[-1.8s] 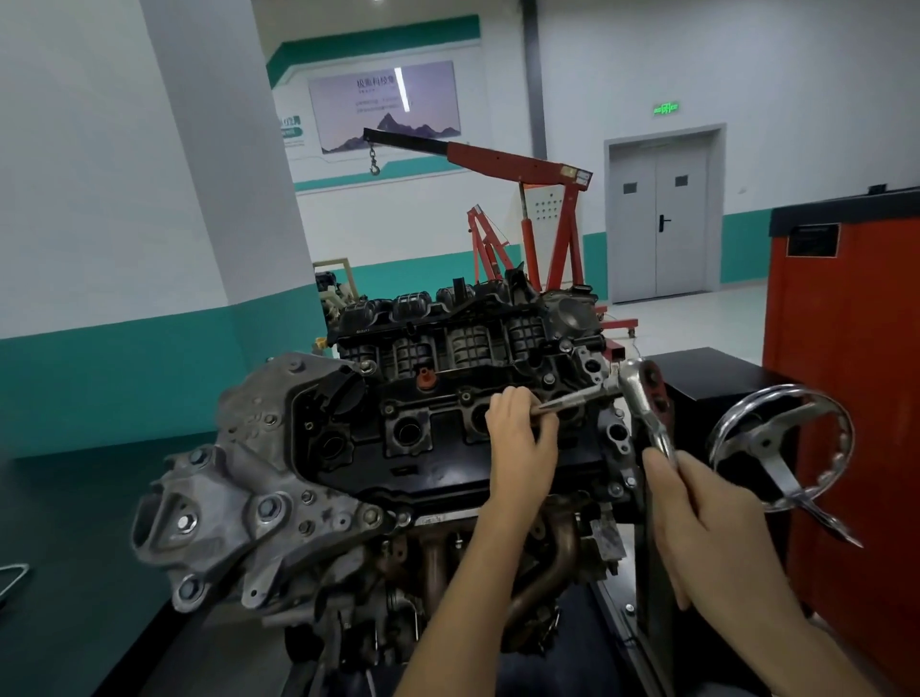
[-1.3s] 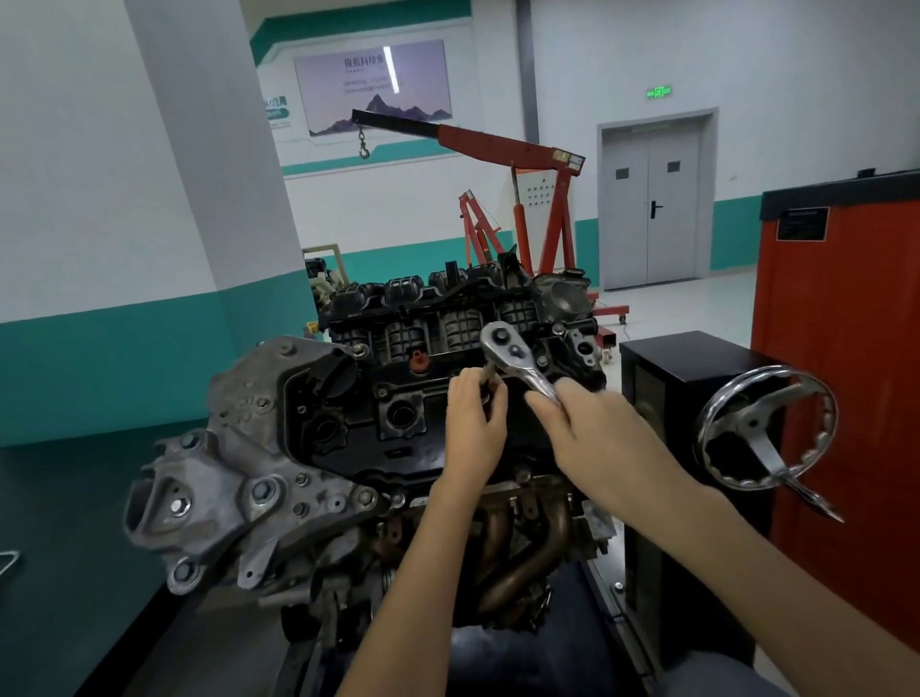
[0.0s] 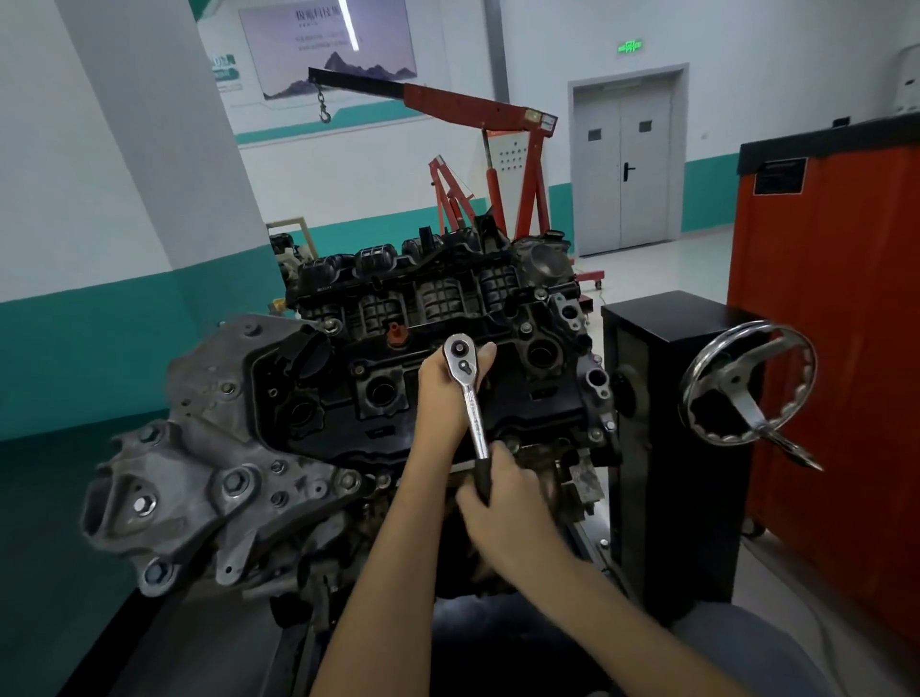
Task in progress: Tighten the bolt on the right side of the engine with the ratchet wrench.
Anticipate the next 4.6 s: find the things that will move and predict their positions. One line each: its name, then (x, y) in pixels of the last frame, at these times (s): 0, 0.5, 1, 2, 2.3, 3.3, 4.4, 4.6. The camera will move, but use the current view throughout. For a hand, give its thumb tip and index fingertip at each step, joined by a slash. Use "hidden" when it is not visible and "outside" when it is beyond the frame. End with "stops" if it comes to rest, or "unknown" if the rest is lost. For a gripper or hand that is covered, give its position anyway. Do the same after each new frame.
chrome ratchet wrench with socket extension: (473, 412) (499, 400) (526, 357) (491, 411) (504, 396) (520, 374) (494, 404) (522, 346)
left hand: (494, 347)/(468, 376) (490, 346)/(471, 377) (487, 357)/(493, 371) (491, 351)/(472, 374) (489, 356)/(471, 372) (482, 355)/(485, 371) (487, 356)/(463, 374) (489, 351)/(493, 361)
right hand: (460, 477)/(475, 474) (512, 456)/(531, 455) (572, 382)/(570, 372) (498, 468)/(509, 457) (532, 458)/(526, 434) (562, 411)/(553, 397) (513, 473)/(505, 442) (579, 357)/(562, 349)

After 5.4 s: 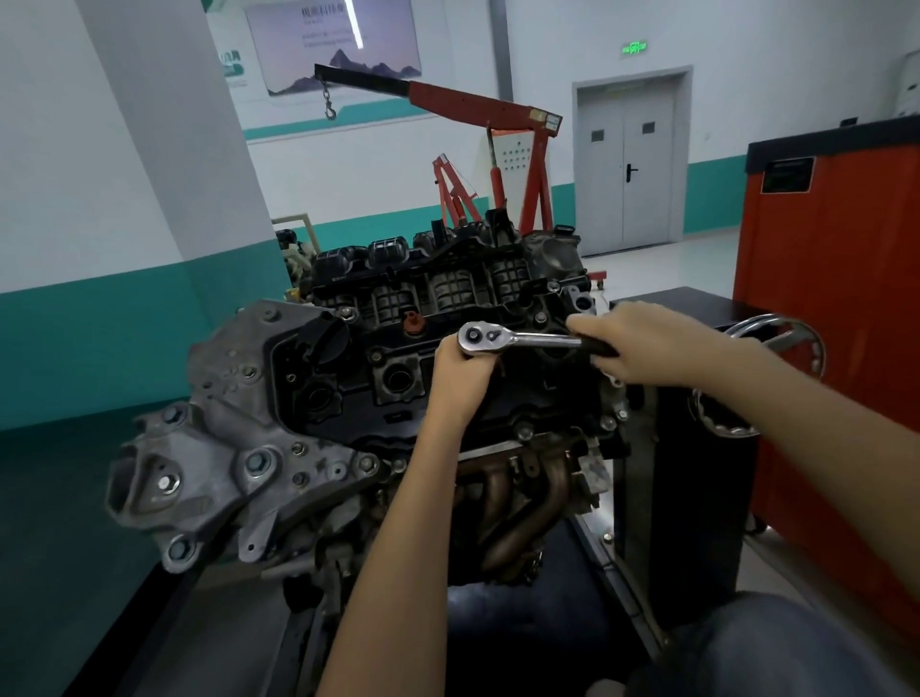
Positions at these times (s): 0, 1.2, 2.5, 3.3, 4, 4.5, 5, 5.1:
chrome ratchet wrench with socket extension: (535, 341) (506, 401) (516, 393) (508, 400) (520, 393) (540, 349) (534, 369) (542, 349)
left hand: (498, 341)/(512, 346) (505, 341)/(480, 360) (502, 323)/(490, 348) (501, 335)/(487, 350) (505, 341)/(492, 349) (500, 344)/(490, 354) (516, 331)/(485, 355) (523, 327)/(492, 356)
right hand: (587, 355)/(571, 338) (515, 468)/(515, 446) (516, 456)/(527, 462) (505, 469)/(511, 465) (526, 456)/(533, 457) (582, 360)/(576, 356) (568, 406)/(560, 404) (582, 369)/(576, 366)

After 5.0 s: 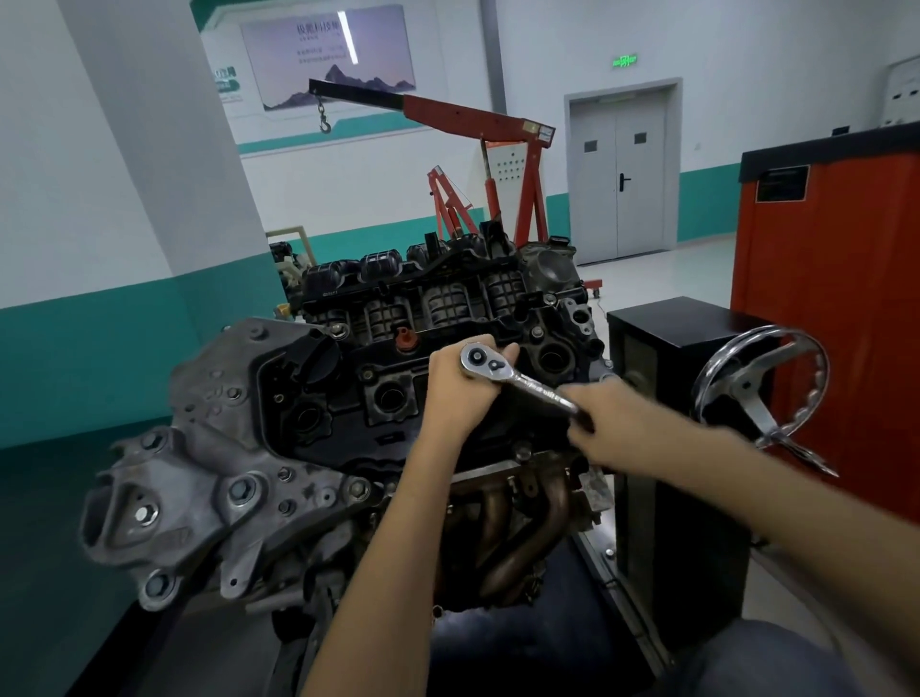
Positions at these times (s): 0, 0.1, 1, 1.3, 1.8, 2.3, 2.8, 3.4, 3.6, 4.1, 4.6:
chrome ratchet wrench with socket extension: (530, 387) (539, 366) (536, 380) (491, 420) (529, 388) (543, 370) (490, 422) (515, 415) (491, 419) (520, 410) (545, 362)
left hand: (511, 347)/(480, 373) (519, 343)/(486, 375) (501, 339)/(493, 374) (504, 342)/(483, 372) (497, 344)/(499, 377) (508, 354)/(522, 371) (497, 345)/(472, 380) (504, 340)/(491, 377) (501, 343)/(476, 375) (502, 345)/(484, 379) (506, 351)/(522, 369)
right hand: (567, 425)/(559, 423) (581, 386)/(574, 384) (579, 406)/(580, 400) (477, 493)/(478, 485) (566, 424)/(566, 417) (588, 403)/(577, 393) (491, 488)/(494, 471) (527, 475)/(536, 467) (486, 488)/(485, 460) (544, 466)/(553, 458) (591, 379)/(573, 362)

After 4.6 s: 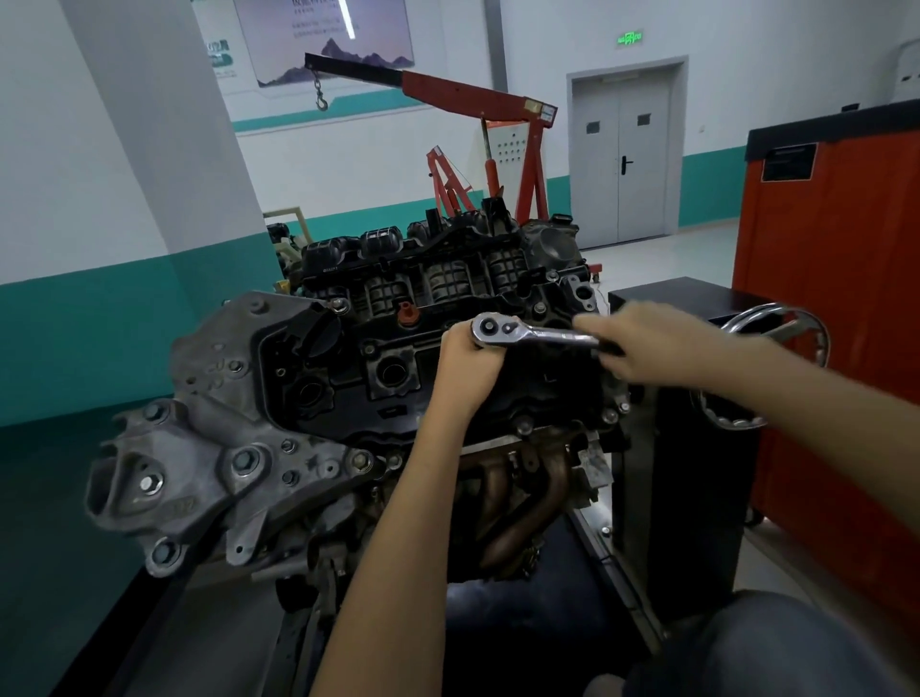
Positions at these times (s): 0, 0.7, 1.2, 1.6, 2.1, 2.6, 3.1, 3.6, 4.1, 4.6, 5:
chrome ratchet wrench with socket extension: (548, 336) (544, 351) (487, 395) (540, 341) (515, 380) (506, 392) (539, 337) (515, 382) (507, 393) (530, 338) (489, 397)
left hand: (509, 325)/(525, 342) (511, 325)/(509, 355) (498, 314)/(482, 349) (502, 321)/(521, 338) (511, 320)/(481, 356) (496, 307)/(493, 342) (507, 321)/(522, 339) (508, 325)/(483, 353) (505, 317)/(484, 351) (497, 324)/(502, 353) (501, 316)/(481, 352)
right hand: (594, 353)/(576, 337) (587, 386)/(567, 367) (476, 467)/(471, 447) (588, 356)/(577, 346) (541, 440)/(524, 420) (506, 463)/(502, 445) (586, 342)/(570, 326) (538, 443)/(524, 414) (511, 462)/(515, 447) (581, 347)/(563, 327) (486, 466)/(481, 443)

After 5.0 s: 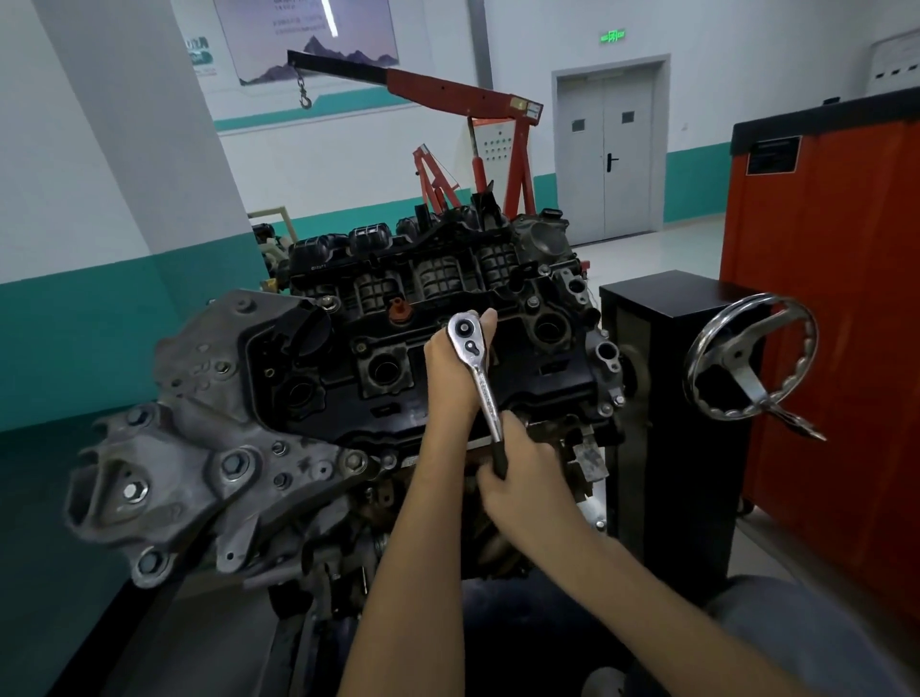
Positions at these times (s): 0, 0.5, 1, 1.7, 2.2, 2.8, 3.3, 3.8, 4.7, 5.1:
chrome ratchet wrench with socket extension: (484, 392) (525, 361) (542, 327) (530, 365) (489, 390) (518, 376) (541, 333) (500, 387) (541, 340) (488, 393)
left hand: (494, 310)/(476, 346) (495, 316)/(491, 348) (496, 325)/(510, 337) (505, 320)/(497, 349) (496, 314)/(469, 349) (504, 311)/(481, 348) (508, 323)/(511, 348) (501, 314)/(473, 344) (505, 324)/(512, 346) (498, 313)/(473, 344)
right hand: (483, 462)/(478, 439) (561, 408)/(563, 392) (593, 336)/(575, 327) (566, 415)/(546, 394) (491, 463)/(490, 440) (543, 440)/(551, 432) (588, 349)/(570, 332) (515, 454)/(501, 425) (592, 369)/(567, 351) (487, 465)/(487, 440)

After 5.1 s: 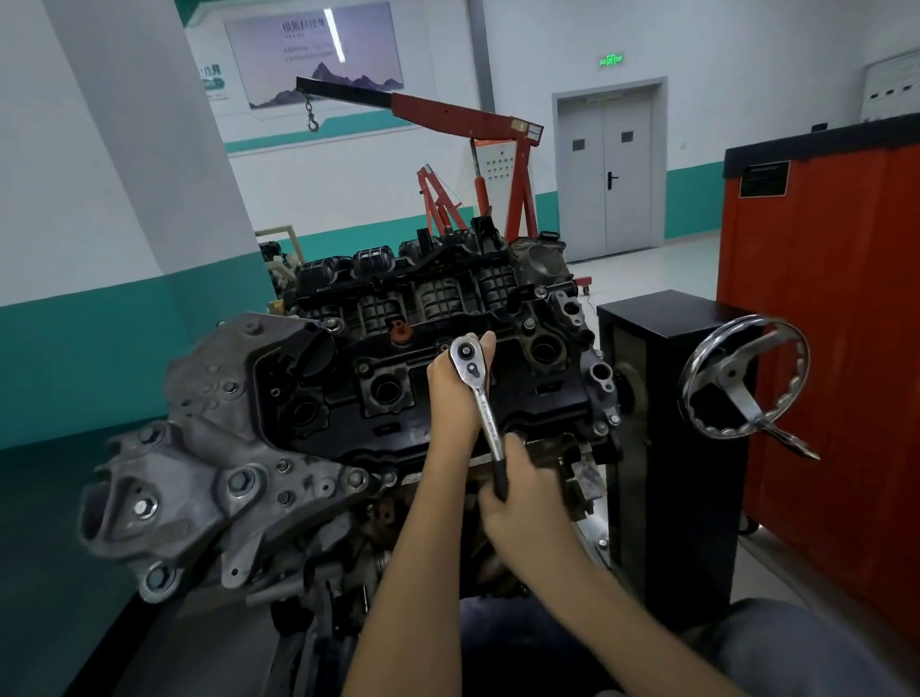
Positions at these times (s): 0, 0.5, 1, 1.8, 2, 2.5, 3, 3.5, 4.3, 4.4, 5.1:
chrome ratchet wrench with socket extension: (484, 412) (524, 354) (513, 401) (526, 384) (519, 352) (514, 394) (491, 411) (523, 360) (525, 383) (504, 410) (504, 401)
left hand: (495, 335)/(470, 365) (488, 346)/(509, 341) (501, 342)/(484, 374) (499, 344)/(499, 371) (484, 345)/(500, 347) (492, 342)/(478, 370) (492, 339)/(479, 375) (491, 338)/(499, 365) (498, 341)/(486, 374) (500, 337)/(477, 371) (492, 339)/(471, 376)
right hand: (484, 483)/(484, 459) (573, 364)/(562, 348) (537, 462)/(521, 436) (566, 435)/(546, 415) (572, 359)/(556, 336) (546, 450)/(527, 427) (492, 483)/(489, 465) (572, 379)/(561, 367) (563, 427)/(562, 412) (515, 476)/(519, 460) (528, 459)/(536, 439)

